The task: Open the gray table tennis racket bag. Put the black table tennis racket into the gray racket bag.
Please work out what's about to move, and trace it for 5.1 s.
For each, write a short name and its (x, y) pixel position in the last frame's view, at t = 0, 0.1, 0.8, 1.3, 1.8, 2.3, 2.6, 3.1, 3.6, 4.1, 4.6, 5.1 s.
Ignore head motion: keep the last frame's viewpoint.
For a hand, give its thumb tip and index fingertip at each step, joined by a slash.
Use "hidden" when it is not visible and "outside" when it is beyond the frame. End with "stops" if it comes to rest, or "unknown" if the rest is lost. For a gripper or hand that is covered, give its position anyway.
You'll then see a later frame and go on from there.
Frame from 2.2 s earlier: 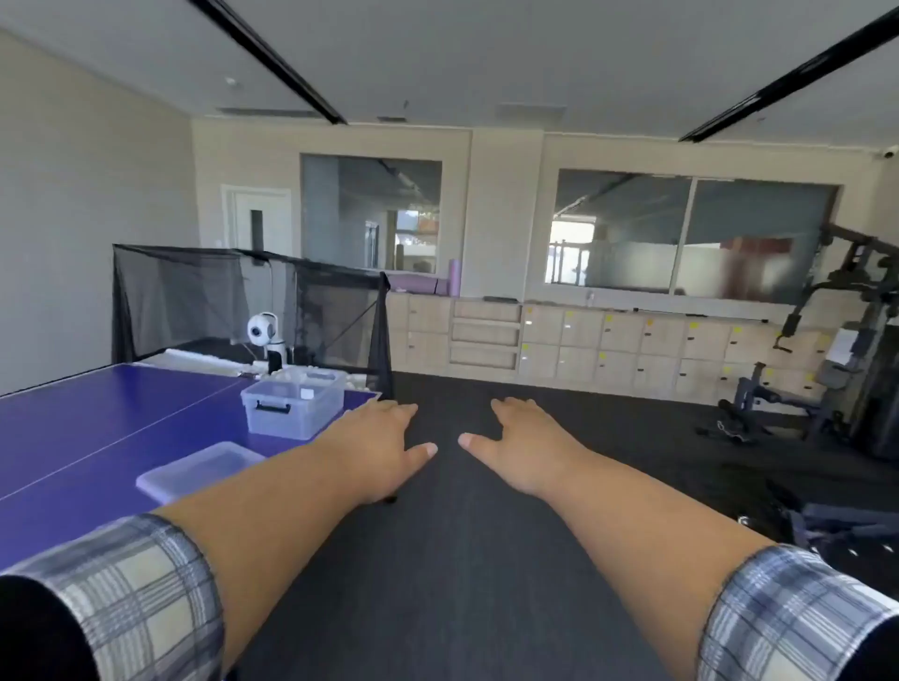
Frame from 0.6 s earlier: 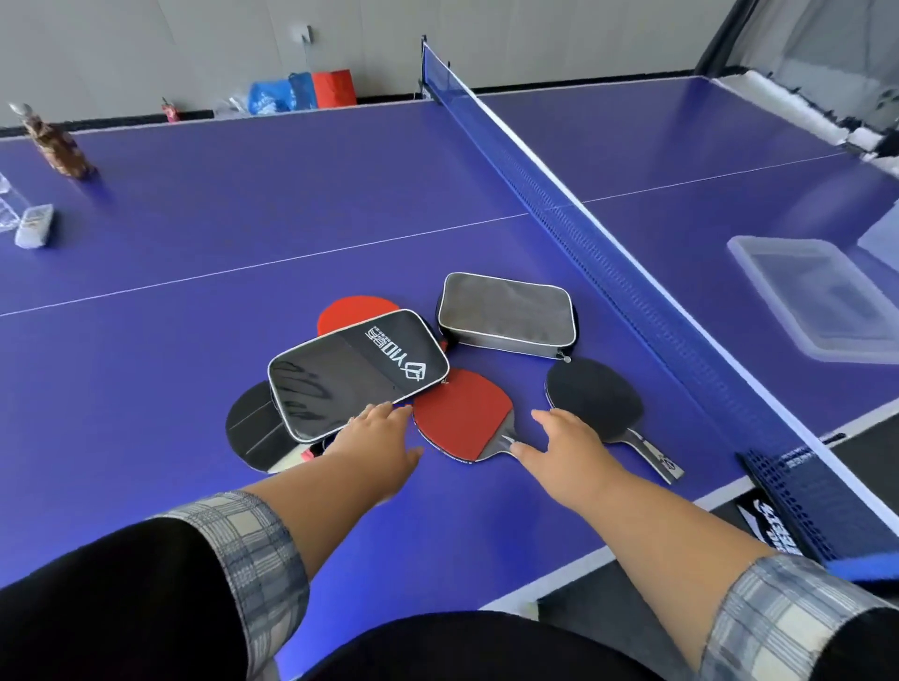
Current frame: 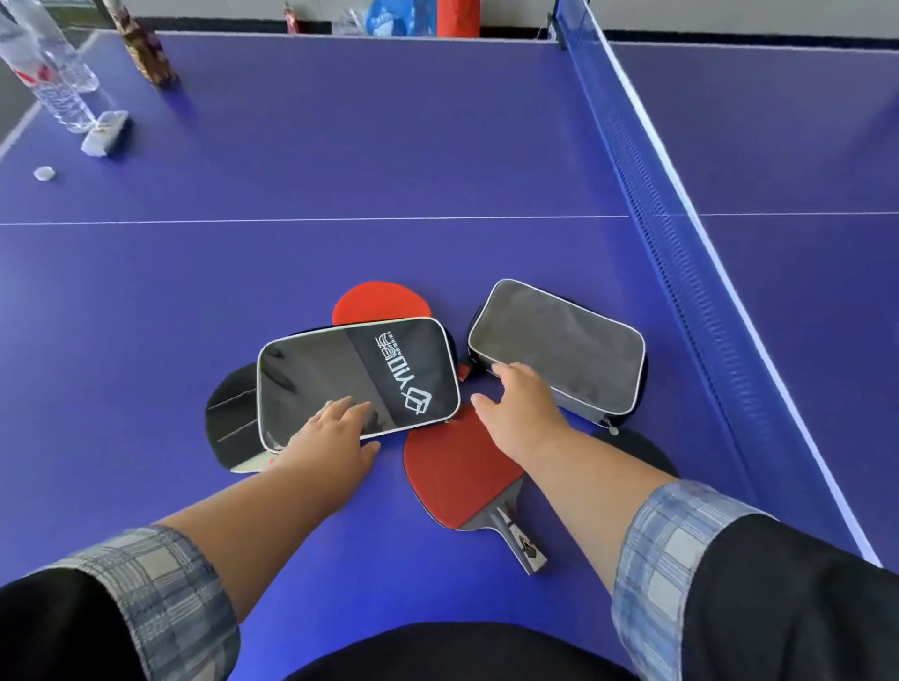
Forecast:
gray racket bag: (558, 350) (558, 350) (561, 346) (524, 334) (341, 418) (148, 576) (153, 598) (170, 564) (145, 544) (183, 543) (202, 545) (205, 513)
left hand: (375, 437)/(366, 399) (409, 416)/(402, 379) (504, 345)/(481, 322) (466, 339)/(438, 324) (229, 456)/(215, 442) outside outside (24, 659)/(24, 616) outside (130, 629)/(172, 579) (192, 660)/(242, 604) (313, 608)/(338, 556)
right hand: (475, 394)/(496, 366) (517, 378)/(539, 353) (614, 389)/(625, 380) (598, 360)/(600, 348) (414, 435)/(425, 411) (194, 560)/(211, 502) (184, 553)/(212, 481) (115, 627)/(189, 535) (56, 606)/(159, 527) (153, 575)/(165, 522) (264, 624)/(288, 534) (386, 609)/(435, 547)

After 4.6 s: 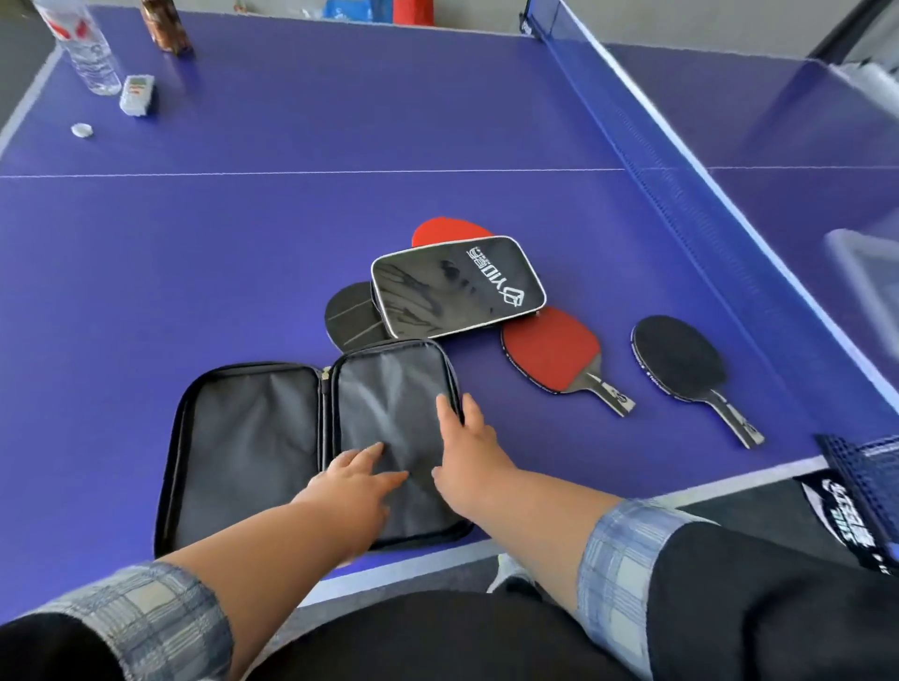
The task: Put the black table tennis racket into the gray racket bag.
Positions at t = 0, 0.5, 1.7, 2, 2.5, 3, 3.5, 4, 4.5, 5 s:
black racket with gray handle: (685, 366) (685, 366) (690, 365) (688, 348) (580, 349) (419, 365) (256, 427) (265, 429) stops
left hand: (382, 504)/(406, 464) (479, 446)/(481, 415) (669, 372)/(666, 373) (672, 356)/(658, 349) (573, 362)/(556, 356) (385, 388)/(375, 379) (188, 441)/(195, 424) (192, 446)/(186, 413) (196, 454)/(186, 421) (213, 454)/(189, 431)
right hand: (439, 466)/(443, 396) (543, 433)/(562, 393) (724, 366)/(708, 370) (721, 354)/(713, 350) (617, 342)/(602, 340) (457, 364)/(442, 349) (299, 437)/(296, 432) (294, 460)/(309, 447) (299, 459)/(324, 416) (306, 454)/(311, 428)

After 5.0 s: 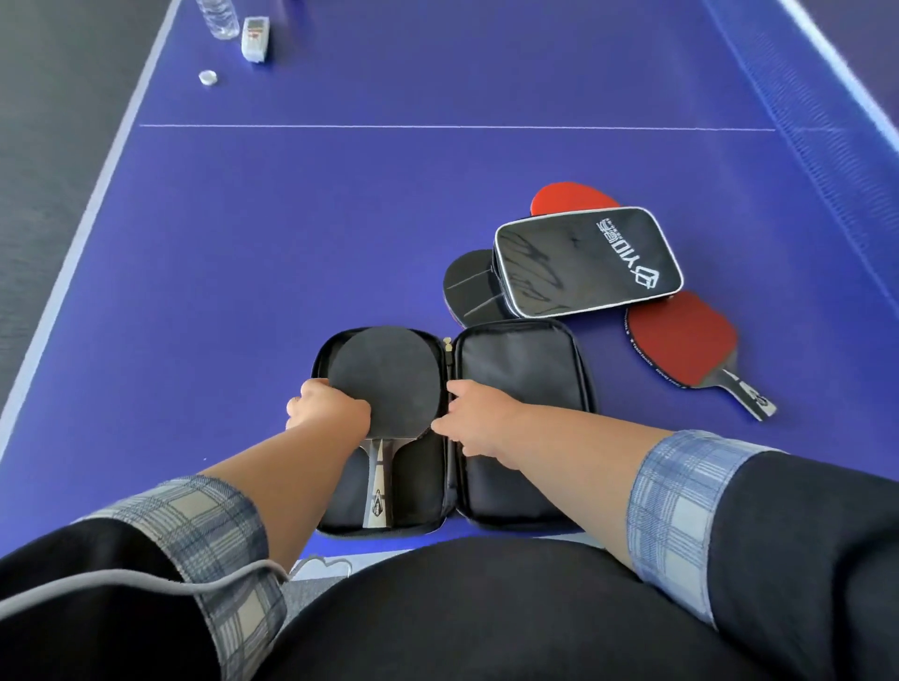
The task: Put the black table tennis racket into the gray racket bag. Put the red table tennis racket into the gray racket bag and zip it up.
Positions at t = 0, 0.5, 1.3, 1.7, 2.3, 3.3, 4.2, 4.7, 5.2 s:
black racket with gray handle: (384, 396) (368, 357) stops
bright red racket with red handle: (572, 198) (572, 198) (572, 198) (572, 198) (572, 198) (599, 221) (465, 311) (379, 374) (378, 398)
black racket bag with white logo: (587, 261) (588, 262) (614, 248) (778, 274) (779, 301) stops
left hand: (347, 413)/(321, 388) (516, 312)/(495, 284) (580, 274)/(582, 264) (730, 280)/(732, 276) (697, 284)/(679, 257) (575, 233)/(575, 236) (424, 332)/(422, 325) (335, 380)/(340, 373) (333, 407)/(337, 391)
right hand: (438, 425)/(439, 399) (666, 304)/(654, 294) (711, 268)/(704, 248) (870, 314)/(866, 302) (797, 294)/(826, 261) (656, 272)/(652, 265) (512, 370)/(507, 374) (404, 442)/(399, 450) (399, 469)/(407, 472)

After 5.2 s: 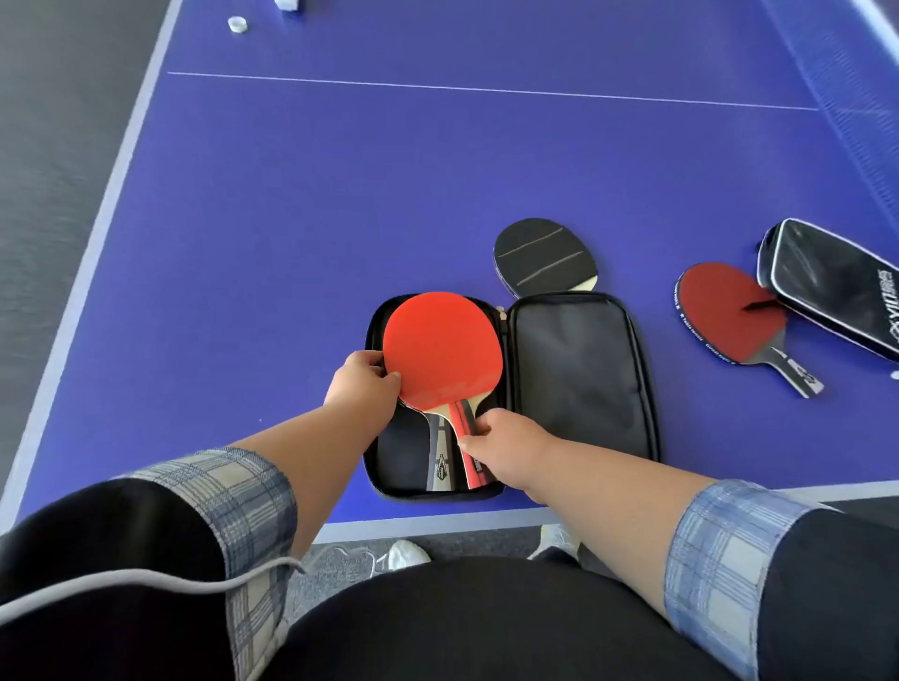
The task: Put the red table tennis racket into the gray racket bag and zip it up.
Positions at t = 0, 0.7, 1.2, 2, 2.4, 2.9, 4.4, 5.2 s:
gray racket bag: (508, 395) (508, 395) (508, 395) (522, 399) (494, 388) (435, 397) (439, 399) (444, 391)
bright red racket with red handle: (444, 362) (445, 357) (459, 349) (459, 349) (459, 349) hidden hidden hidden
left hand: (391, 372)/(390, 356) (407, 375)/(392, 333) (467, 365)/(462, 314) (672, 370)/(626, 335) (542, 356)/(540, 308) (370, 387)/(340, 343) (469, 352)/(472, 323) (468, 348)/(474, 318)
right hand: (460, 435)/(467, 438) (453, 407)/(461, 352) (567, 356)/(587, 327) (656, 345)/(624, 353) (537, 335)/(521, 333) (458, 383)/(470, 336) (468, 283)/(471, 286) (365, 292)/(368, 301)

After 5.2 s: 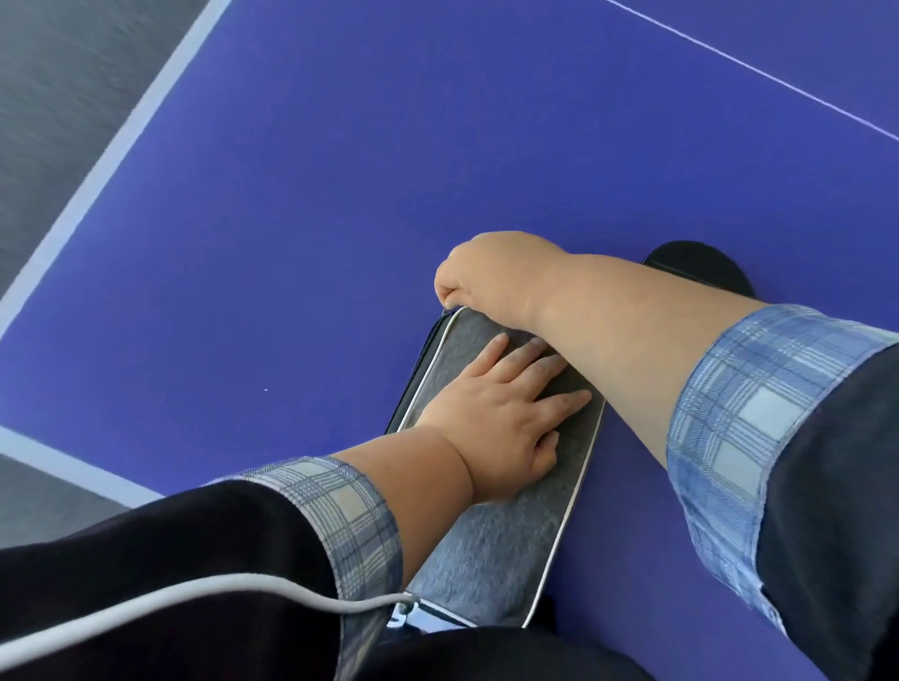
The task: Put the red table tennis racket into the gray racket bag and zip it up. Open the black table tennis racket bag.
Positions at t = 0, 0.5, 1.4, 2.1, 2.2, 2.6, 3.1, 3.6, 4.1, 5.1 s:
gray racket bag: (492, 463) (464, 474) (469, 457) (471, 480) (473, 481) (470, 486) (461, 468) (460, 492) (467, 505) (485, 505)
left hand: (548, 431)/(575, 391) (501, 372)/(518, 389) (419, 309)/(431, 309) (373, 397)/(381, 393) (365, 417)/(375, 413) (327, 445)/(355, 427) (296, 466)/(308, 458) (298, 517)/(309, 510) (396, 600)/(394, 573) (373, 548)/(369, 510)
right hand: (453, 288)/(453, 297) (554, 330)/(548, 290) (453, 375)/(507, 319) (445, 397)/(495, 332) (444, 397)/(494, 330) (413, 455)/(405, 385) (418, 439)/(409, 370) (418, 489)/(400, 417) (417, 481)/(397, 413) (512, 535)/(550, 470)

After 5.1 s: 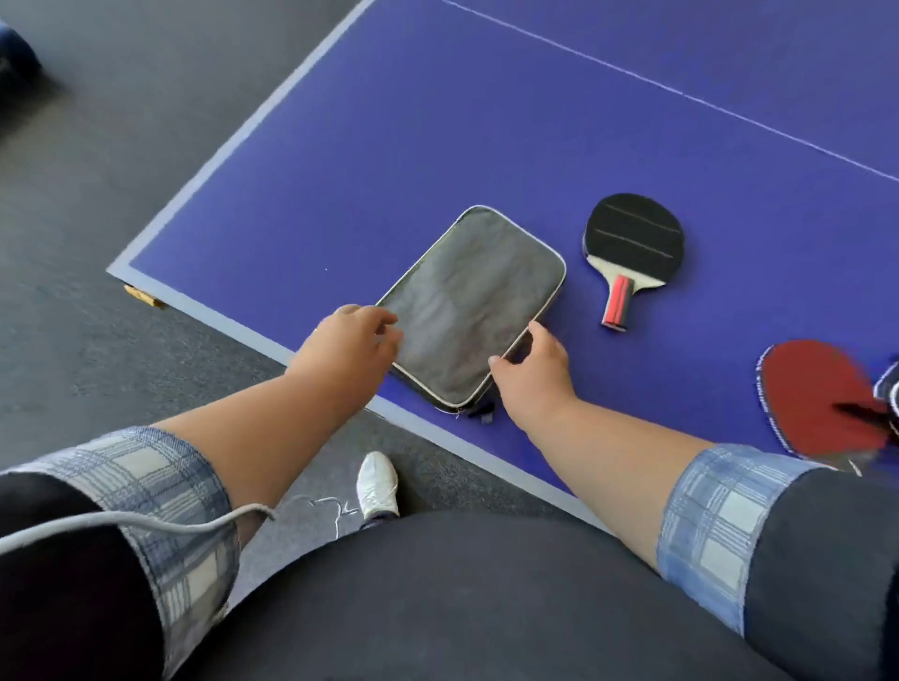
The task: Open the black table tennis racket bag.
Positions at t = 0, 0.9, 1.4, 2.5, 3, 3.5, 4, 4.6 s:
gray racket bag: (469, 306) (480, 324) (537, 315) (442, 253) stops
black racket bag with white logo: (889, 393) (889, 393) (889, 393) (889, 393) (889, 393) outside outside (869, 413)
left hand: (395, 327)/(393, 320) (446, 331)/(446, 322) (497, 322)/(493, 299) (488, 235)/(485, 199) (784, 365)/(776, 334) outside outside (821, 369)/(830, 344)
right hand: (491, 358)/(522, 327) (530, 368)/(534, 359) (588, 373)/(597, 344) (620, 329)/(654, 320) outside outside outside outside

